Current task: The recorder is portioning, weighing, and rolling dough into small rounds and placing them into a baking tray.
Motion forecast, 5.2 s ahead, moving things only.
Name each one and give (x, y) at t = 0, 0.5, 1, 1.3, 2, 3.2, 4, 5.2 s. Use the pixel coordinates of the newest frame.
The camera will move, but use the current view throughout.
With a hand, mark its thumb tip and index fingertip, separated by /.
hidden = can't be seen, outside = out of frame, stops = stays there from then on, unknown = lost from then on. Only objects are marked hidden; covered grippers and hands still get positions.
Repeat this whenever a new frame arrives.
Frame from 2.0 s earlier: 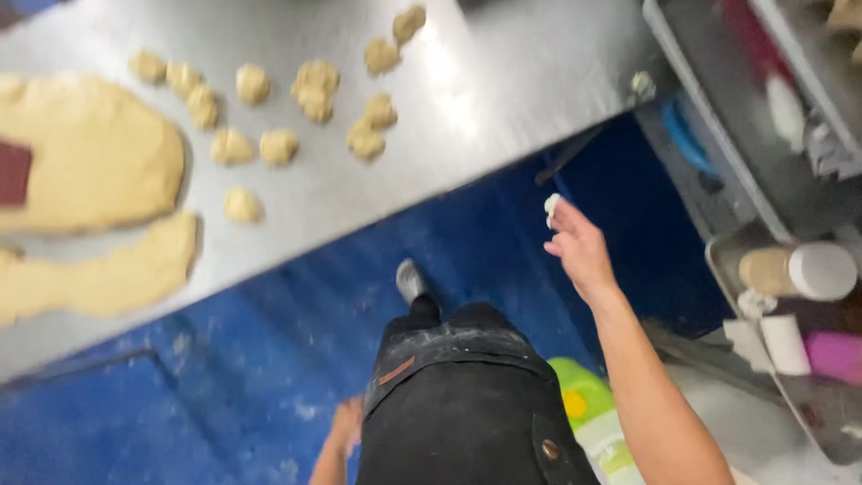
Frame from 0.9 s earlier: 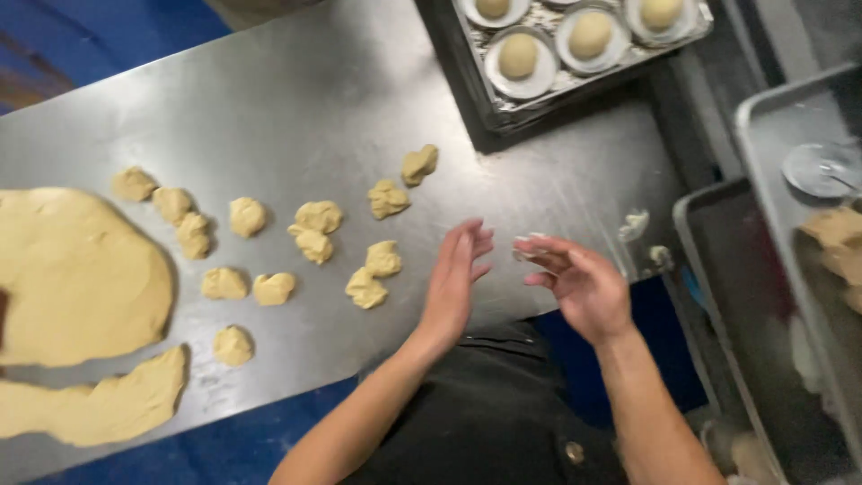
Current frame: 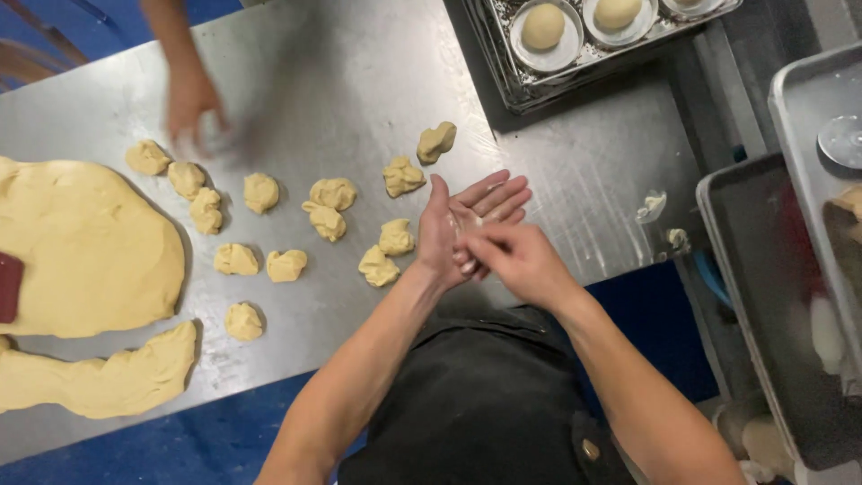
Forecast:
dough piece: (379, 267) (379, 267) (379, 267) (379, 267) (379, 267) (386, 267) (410, 241) (440, 246)
dough piece: (396, 237) (396, 237) (396, 237) (396, 237) (396, 237) (491, 233) (487, 208) (482, 234)
left hand: (425, 174)/(500, 176) (438, 185)/(492, 158) (429, 183)/(451, 128) (446, 166)/(470, 165) (409, 258)/(441, 238) (408, 283)/(391, 261) (440, 234)/(424, 220) (454, 245)/(450, 228)
right hand: (473, 243)/(458, 245) (437, 197)/(489, 165) (416, 184)/(443, 103) (455, 249)/(457, 195) (400, 235)/(393, 193) (473, 245)/(486, 231) (465, 220)/(475, 210) (474, 233)/(480, 222)

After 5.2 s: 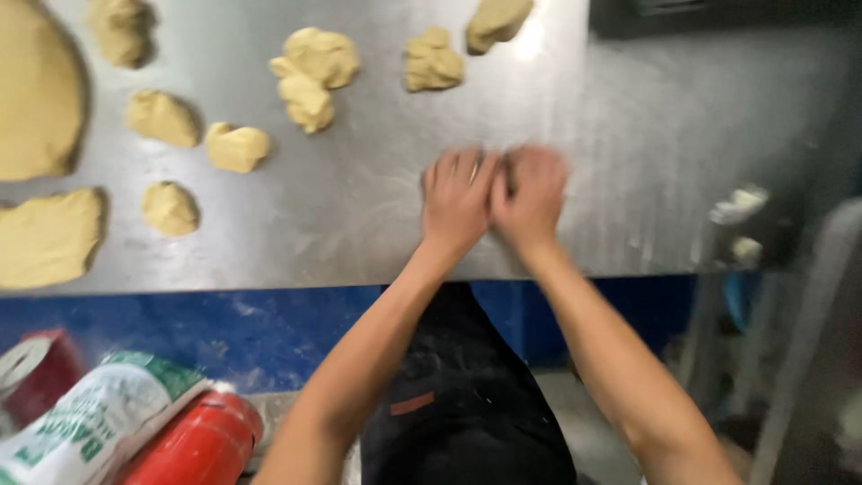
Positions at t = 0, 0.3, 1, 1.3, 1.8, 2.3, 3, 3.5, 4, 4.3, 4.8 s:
dough piece: (461, 182) (451, 151) (438, 140) (432, 175) (457, 138) (440, 169) (440, 171) outside hidden hidden hidden
dough piece: (519, 179) (532, 159) (575, 150) (581, 185) (559, 150) (585, 180) (616, 149) hidden hidden hidden hidden
dough piece: (432, 61) (432, 61) (432, 61) (432, 61) (432, 61) (432, 61) (432, 61) (432, 61) (432, 61) (441, 59) (387, 182)
dough piece: (497, 20) (497, 20) (497, 20) (497, 20) (497, 20) (497, 20) (497, 20) (497, 20) (497, 20) (491, 21) (570, 169)
left hand: (480, 187)/(482, 161) (483, 155)/(476, 133) (472, 135)/(464, 116) (454, 178)/(440, 156) (491, 137)/(480, 122) (470, 185)/(448, 134) (448, 184)/(451, 160) outside unknown
right hand: (511, 178)/(524, 165) (513, 156)/(526, 148) (541, 149)/(559, 145) (560, 173)/(575, 163) (537, 142)/(555, 132) (552, 191)/(594, 149) (609, 159)/(629, 134) outside outside (554, 45)/outside (548, 168)/(581, 160)

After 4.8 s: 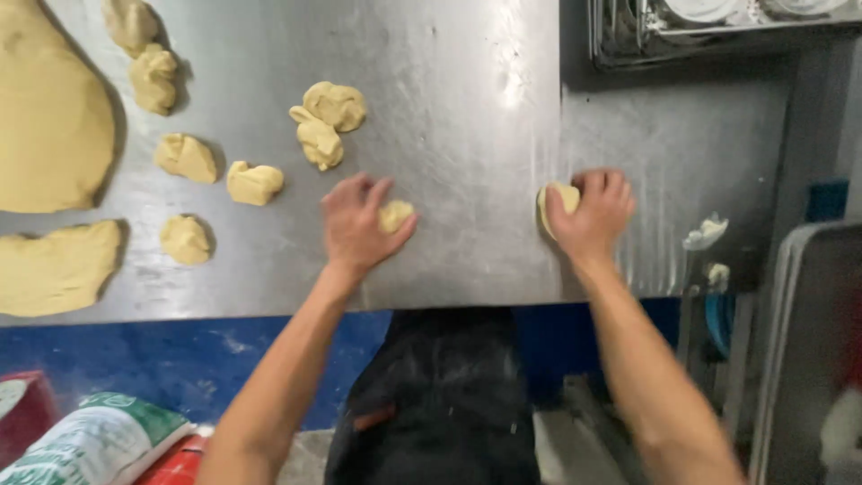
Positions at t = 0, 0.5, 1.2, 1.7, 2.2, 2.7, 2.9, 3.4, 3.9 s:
dough piece: (393, 216) (448, 213) (460, 182) (445, 231) (432, 197) (459, 176) (434, 213) (432, 176) (435, 181)
dough piece: (558, 206) (503, 194) (538, 177) (525, 237) (564, 211) (536, 181) (540, 237) (563, 198) (549, 203)
left hand: (423, 224)/(404, 193) (474, 225)/(467, 197) (484, 194)/(474, 167) (462, 227)/(465, 211) (455, 192)/(452, 174) (487, 186)/(484, 167) (458, 210)/(459, 191) (461, 188)/(457, 172) (465, 198)/(456, 164)
right hand: (539, 204)/(567, 197) (491, 194)/(509, 187) (518, 182)/(531, 176) (515, 215)/(526, 207) (543, 199)/(560, 194) (523, 176)/(535, 171) (534, 216)/(543, 203) (546, 192)/(561, 187) (529, 199)/(556, 177)

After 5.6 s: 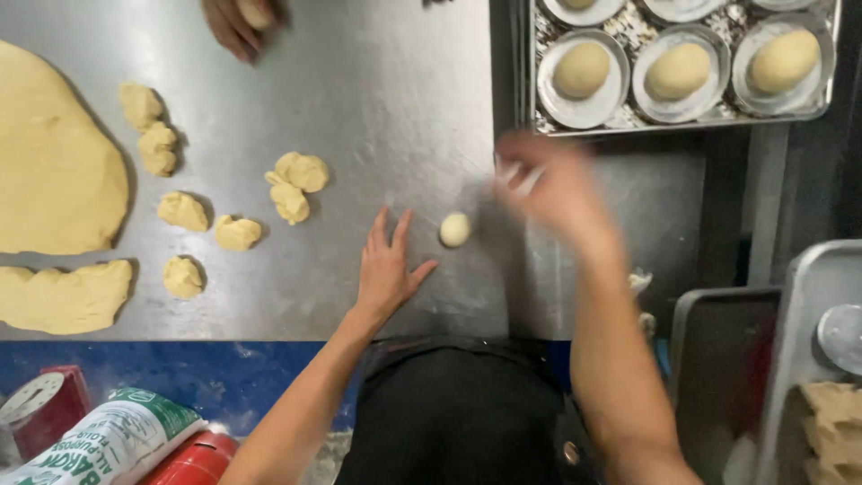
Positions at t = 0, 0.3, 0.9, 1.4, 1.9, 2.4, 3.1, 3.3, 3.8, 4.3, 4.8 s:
dough piece: (455, 229) (452, 205) hidden hidden hidden hidden hidden hidden hidden hidden hidden
dough piece: (288, 201) (288, 201) (318, 244) (341, 287) (396, 327) (418, 276) (424, 289) (384, 253) (415, 306) (431, 259) (395, 274)
dough piece: (237, 233) (237, 233) (237, 233) (237, 233) (304, 288) (320, 283) (313, 295) (348, 260) (338, 292) (338, 255) (355, 266)
left hand: (434, 260)/(408, 205) (352, 233)/(308, 200) (318, 256)/(308, 250) (321, 296)/(285, 276) (283, 294)/(266, 279) (329, 298)/(311, 272) (323, 299)/(312, 281) (358, 272)/(342, 255) (342, 288)/(335, 270) (353, 265)/(344, 249) (368, 266)/(359, 251)
right hand: (495, 183)/(500, 147) (447, 215)/(458, 186) unknown

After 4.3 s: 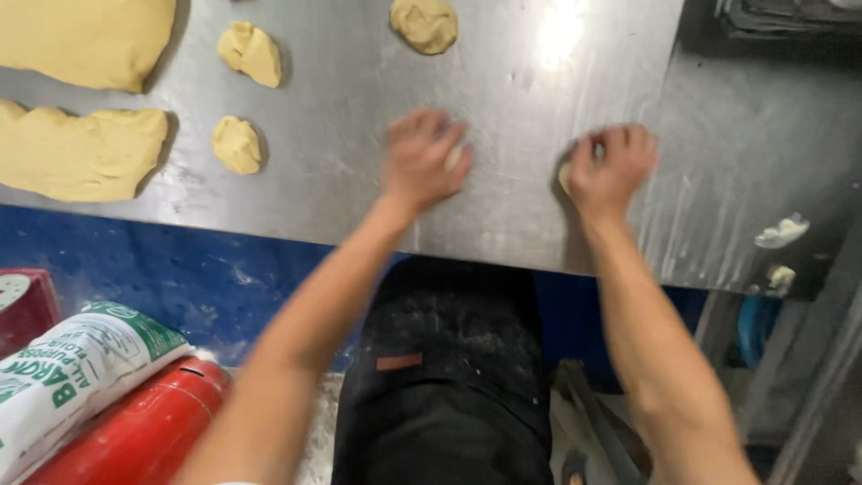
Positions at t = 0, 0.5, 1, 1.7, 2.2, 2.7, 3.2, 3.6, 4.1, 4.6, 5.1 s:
dough piece: (576, 172) (537, 181) (569, 201) (664, 89) (655, 24) stops
dough piece: (448, 156) (477, 170) (443, 178) (532, 78) (544, 28) stops
dough piece: (424, 23) (424, 23) (424, 23) (424, 23) (424, 23) (561, 226) (605, 151) (610, 142) (559, 167) (579, 214) (610, 170)
dough piece: (236, 144) (236, 144) (236, 144) (236, 144) (236, 144) (390, 203) (435, 149) (446, 142) (489, 169) (468, 208) (469, 150)
left hand: (471, 169)/(464, 146) (495, 171)/(489, 149) (466, 188)/(470, 173) (539, 97)/(539, 52) (330, 100)/(278, 68) (401, 215)/(399, 185) (466, 161)/(451, 124) (476, 155)/(464, 129) (510, 185)/(511, 161) (487, 215)/(492, 195) (505, 169)/(500, 149)
right hand: (571, 169)/(580, 167) (533, 172)/(541, 163) (559, 190)/(569, 177) (629, 113)/(667, 82) (470, 27)/outside (544, 221)/(557, 204) (580, 154)/(603, 148) (578, 148)/(598, 143) (551, 162)/(564, 161) (562, 207)/(573, 197) (585, 168)/(602, 164)

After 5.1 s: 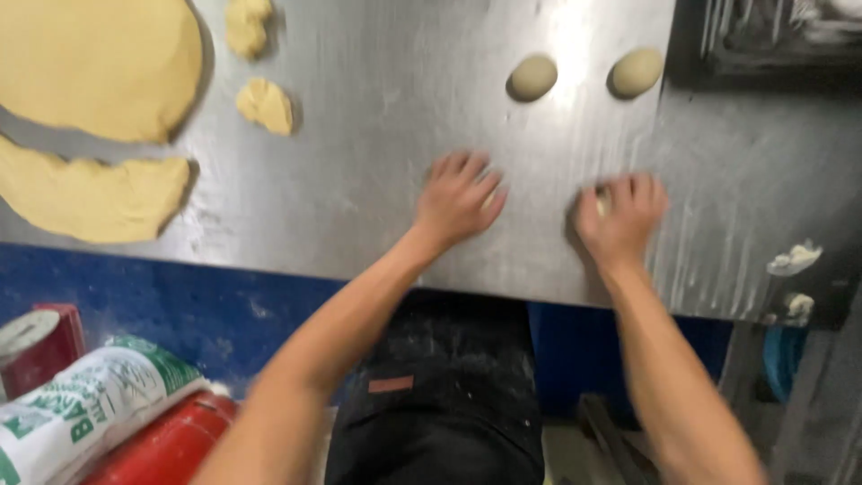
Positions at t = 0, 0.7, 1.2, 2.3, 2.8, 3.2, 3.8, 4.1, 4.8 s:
dough piece: (603, 205) (609, 218) (614, 191) (591, 80) stops
dough piece: (466, 190) (467, 200) (534, 143) (561, 128) stops
dough piece: (265, 105) (265, 105) (265, 105) (253, 260) (310, 237) (300, 224) (264, 204) (276, 230) (289, 215)
dough piece: (246, 27) (246, 27) (246, 27) (232, 44) (381, 190) (384, 186) (406, 124) (408, 155) (400, 162)
left hand: (500, 207)/(495, 189) (497, 212)/(497, 195) (535, 162)/(544, 123) (277, 256)/(269, 243) (350, 229)/(330, 203) (326, 207)/(306, 182) (297, 195)/(271, 184) (298, 212)/(287, 198) (319, 206)/(307, 193)
right hand: (579, 204)/(595, 199) (579, 219)/(591, 209) (595, 201)/(618, 171) (236, 71)/(236, 48) (372, 225)/(382, 210) (351, 189)/(355, 178) (385, 150)/(393, 134) (375, 159)/(378, 149) (374, 172)/(380, 160)

